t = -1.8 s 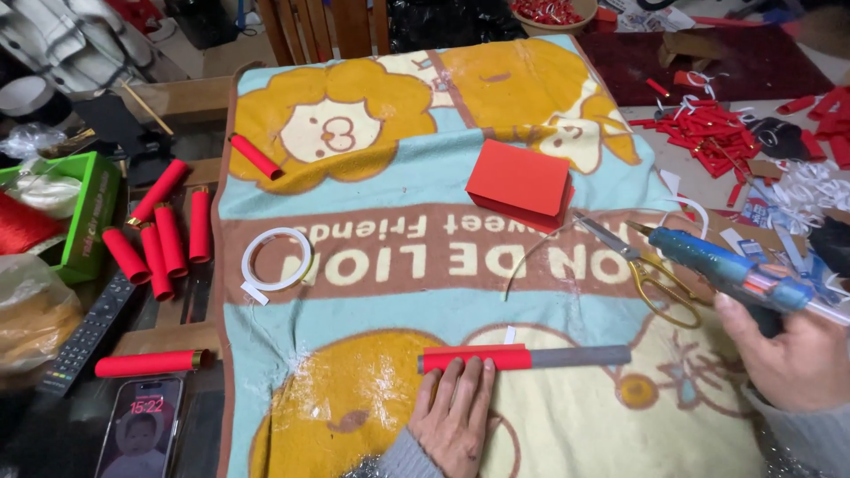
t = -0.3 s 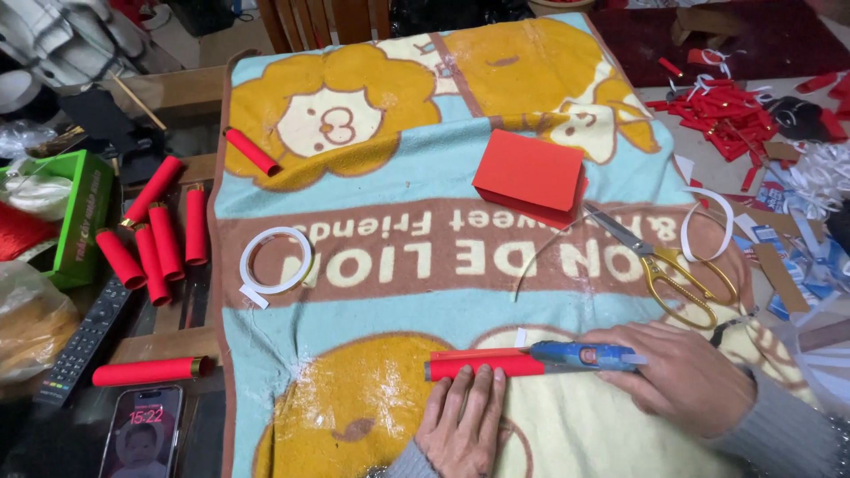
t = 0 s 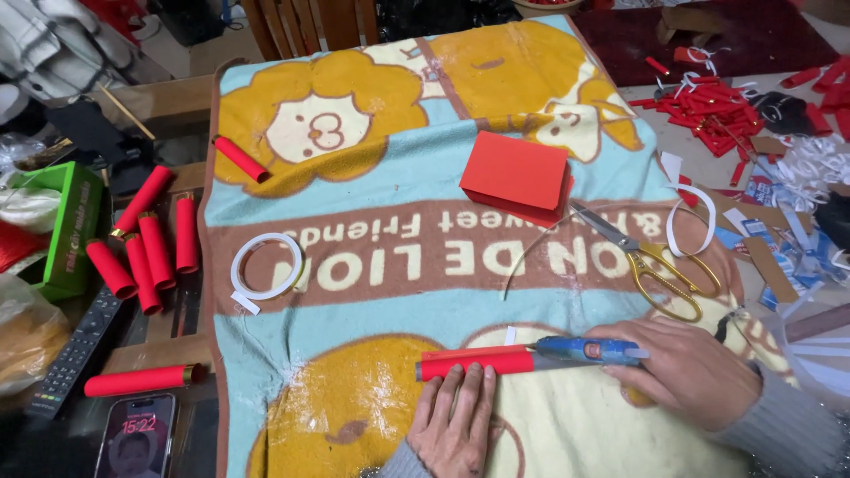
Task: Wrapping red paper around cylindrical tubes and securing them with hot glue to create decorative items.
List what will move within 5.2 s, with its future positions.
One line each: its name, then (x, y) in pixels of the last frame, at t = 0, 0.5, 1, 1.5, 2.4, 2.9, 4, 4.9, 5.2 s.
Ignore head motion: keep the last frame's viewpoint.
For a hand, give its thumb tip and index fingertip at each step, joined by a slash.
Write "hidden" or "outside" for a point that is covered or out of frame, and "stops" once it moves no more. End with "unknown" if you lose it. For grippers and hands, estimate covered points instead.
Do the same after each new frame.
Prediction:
blue hot glue gun: (591, 351) (680, 333) (690, 342) stops
grey cylindrical rod: (531, 360) (531, 350) (524, 347) (513, 338) (392, 218) (476, 324) (476, 349) (449, 334) (466, 347)
rolled red paper tube: (477, 362) (477, 354) (468, 351) (461, 336) (361, 168) (464, 266) (474, 291) (435, 276) (461, 287)
left hand: (483, 407)/(489, 370) (503, 401)/(483, 344) (496, 395)/(478, 338) outside/(581, 444) (488, 433)/(504, 419) (451, 261)/(463, 246) (465, 276)/(479, 259) (428, 263)/(437, 248) (456, 278)/(464, 259)
right hand: (609, 370)/(590, 337) (699, 359)/(679, 286) (488, 356)/(488, 338) (484, 347)/(481, 325) (371, 191)/(372, 178) (472, 289)/(473, 292) (476, 260)/(492, 268) (444, 311)/(461, 316) (463, 284)/(481, 292)

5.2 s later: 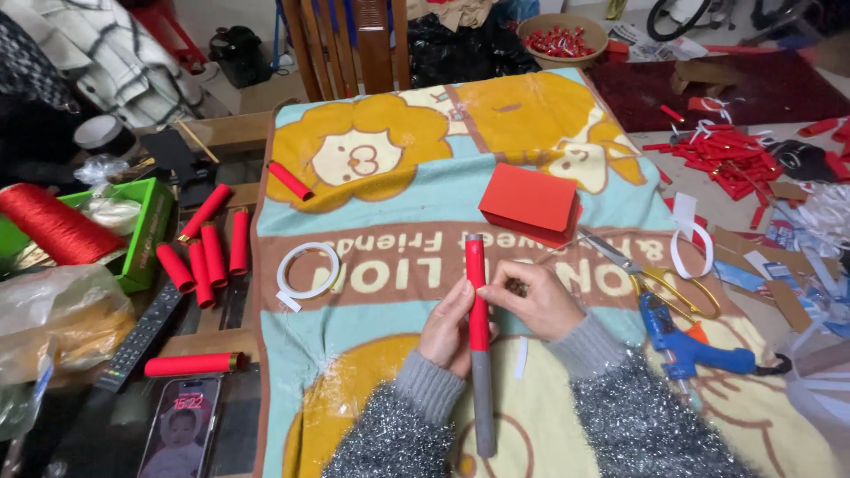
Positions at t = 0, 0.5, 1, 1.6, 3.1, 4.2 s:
grey cylindrical rod: (479, 348) (489, 350) (457, 344) (464, 354) (467, 340) (476, 344)
rolled red paper tube: (477, 295) (484, 298) (447, 289) (456, 298) (449, 294) (466, 297)
gold foil tape strip: (536, 266) (534, 269) (531, 273) (651, 217) (608, 324) (632, 323)
left hand: (472, 287)/(480, 272) (478, 291)/(486, 275) (442, 271)/(459, 266) (458, 280)/(476, 267) (482, 286)/(473, 286) (496, 286)/(497, 290)
right hand: (478, 289)/(493, 297) (484, 278)/(497, 290) (546, 250)/(542, 251) (725, 218)/(707, 216) (477, 285)/(468, 265) (490, 287)/(495, 278)

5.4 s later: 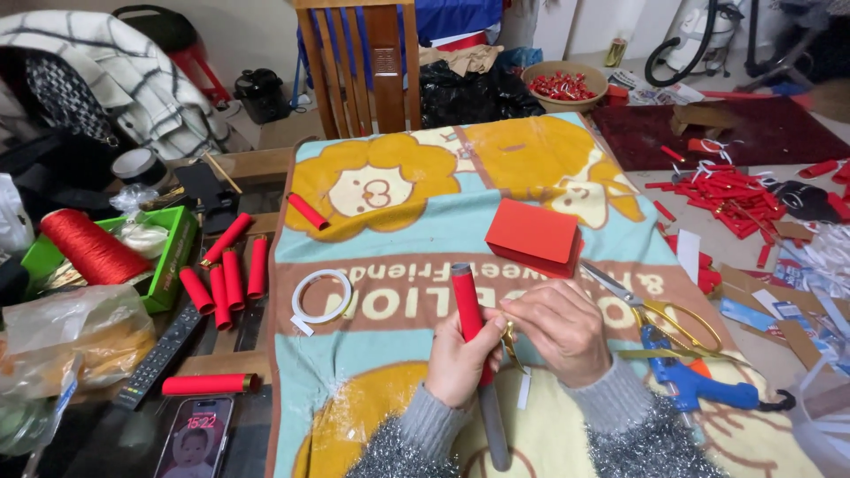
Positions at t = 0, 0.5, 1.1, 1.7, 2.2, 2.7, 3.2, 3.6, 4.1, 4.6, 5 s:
grey cylindrical rod: (482, 370) (480, 371) (482, 371) (483, 371) (477, 367) (473, 367) (532, 346) (522, 344) (521, 343) (519, 344) (501, 343)
rolled red paper tube: (471, 324) (469, 325) (470, 326) (472, 325) (457, 321) (480, 321) (541, 325) (531, 318) (530, 318) (526, 324) (507, 319)
gold foil tape strip: (631, 355) (629, 354) (634, 354) (633, 354) (623, 355) (668, 347) (715, 348) (707, 346) (705, 345) (685, 347) (683, 346)
left hand: (502, 317)/(506, 324) (501, 314)/(502, 320) (501, 316)/(505, 323) (505, 320)/(508, 318) (492, 311)/(479, 310) (492, 302)/(500, 281) (565, 328)/(554, 280) (547, 309)/(551, 291) (546, 307)/(551, 288) (547, 307)/(537, 277) (524, 299)/(522, 271)
right hand: (501, 316)/(504, 303) (525, 297)/(514, 291) (503, 314)/(503, 302) (510, 312)/(508, 309) (498, 326)/(523, 257) (548, 309)/(562, 245) (570, 320)/(592, 234) (565, 316)/(579, 240) (562, 314)/(574, 244) (564, 304)/(579, 325) (565, 304)/(573, 315)

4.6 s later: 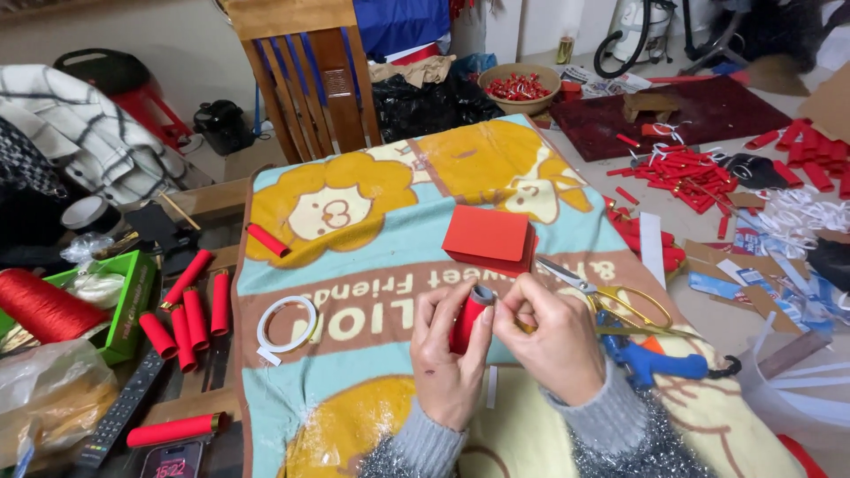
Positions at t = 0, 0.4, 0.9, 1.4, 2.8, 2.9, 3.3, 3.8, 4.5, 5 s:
grey cylindrical rod: (461, 348) (447, 349) (461, 376) (460, 384) (472, 394) (472, 394) (475, 400) stops
rolled red paper tube: (466, 328) (451, 324) (463, 353) (464, 352) (470, 360) (471, 359) (475, 367) (465, 354) stops
gold foil tape strip: (611, 331) (608, 327) (615, 332) (600, 330) (601, 320) (601, 321) (602, 324) (576, 318) (543, 318) (542, 312)
gold-handled scissors: (599, 292) (599, 292) (599, 292) (599, 292) (599, 292) (599, 292) (599, 292) (599, 292) (595, 292) (608, 273)
left hand: (484, 309)/(471, 281) (464, 303)/(461, 277) (465, 307)/(468, 293) (469, 305)/(471, 294) (465, 305)/(469, 294) (472, 312)/(472, 297) (465, 306)/(486, 287) (450, 301)/(468, 290) stops
right hand: (504, 303)/(518, 322) (504, 303)/(512, 313) (504, 301)/(511, 313) (489, 297)/(508, 306) (495, 302)/(511, 312) (493, 304)/(509, 313) (482, 305)/(502, 317) (653, 341)/(649, 337) (623, 328)/(613, 301) (639, 292)/(611, 255)

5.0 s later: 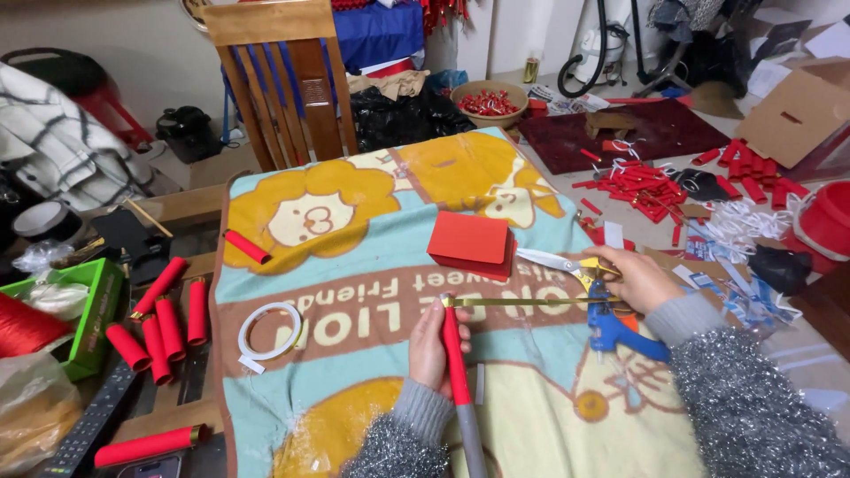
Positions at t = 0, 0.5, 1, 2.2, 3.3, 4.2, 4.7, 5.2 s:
grey cylindrical rod: (461, 400) (456, 401) (460, 398) (461, 396) (468, 391) (427, 369) (530, 297) (545, 294)
rolled red paper tube: (454, 355) (447, 353) (451, 351) (447, 349) (443, 343) (342, 306) (203, 292) (203, 292)
gold foil tape strip: (531, 301) (545, 312) (540, 312) (579, 309) stops
gold-handled scissors: (582, 271) (591, 216) (518, 369) (499, 338) (544, 351) stops
left hand: (438, 303)/(455, 294) (430, 302)/(447, 299) (428, 302)/(445, 290) (422, 305)/(442, 291) (408, 296)/(433, 277) (331, 268)/(335, 265) (400, 261)/(392, 232) (422, 285)/(450, 251)
right hand: (609, 288)/(584, 254) (647, 240)/(592, 208) (554, 400)/(496, 357) (494, 354)/(498, 316) (480, 412)/(458, 403) (463, 406)/(448, 405) (532, 325)/(513, 314) (556, 313)/(524, 304)

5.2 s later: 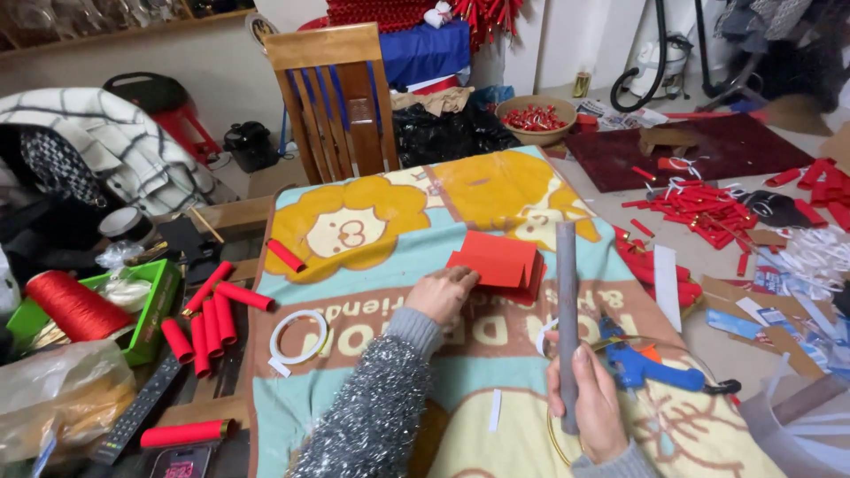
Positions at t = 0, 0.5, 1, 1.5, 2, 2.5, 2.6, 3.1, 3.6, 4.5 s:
grey cylindrical rod: (568, 327) (454, 400) (465, 392) (472, 390) (476, 392) (475, 395) (475, 393) (475, 392) (474, 390) (460, 385)
red paper sheet: (486, 268) (426, 401) (426, 379) (429, 386) (433, 386) (431, 394) (432, 394) (432, 395) (430, 393) (421, 390)
left hand: (446, 305)/(477, 272) (404, 425)/(415, 426) (414, 403)/(421, 393) (428, 402)/(435, 394) (435, 399)/(438, 387) (405, 411)/(405, 399) (412, 416)/(407, 398) (413, 419)/(409, 400) (415, 421)/(408, 401) (441, 430)/(435, 394)
right hand: (579, 348)/(547, 335) (492, 413)/(483, 395) (488, 391)/(480, 385) (489, 397)/(480, 380) (493, 403)/(483, 380) (465, 414)/(459, 390) (465, 410)/(460, 393) (463, 408)/(461, 392) (464, 410)/(463, 391) (457, 394)/(456, 383)

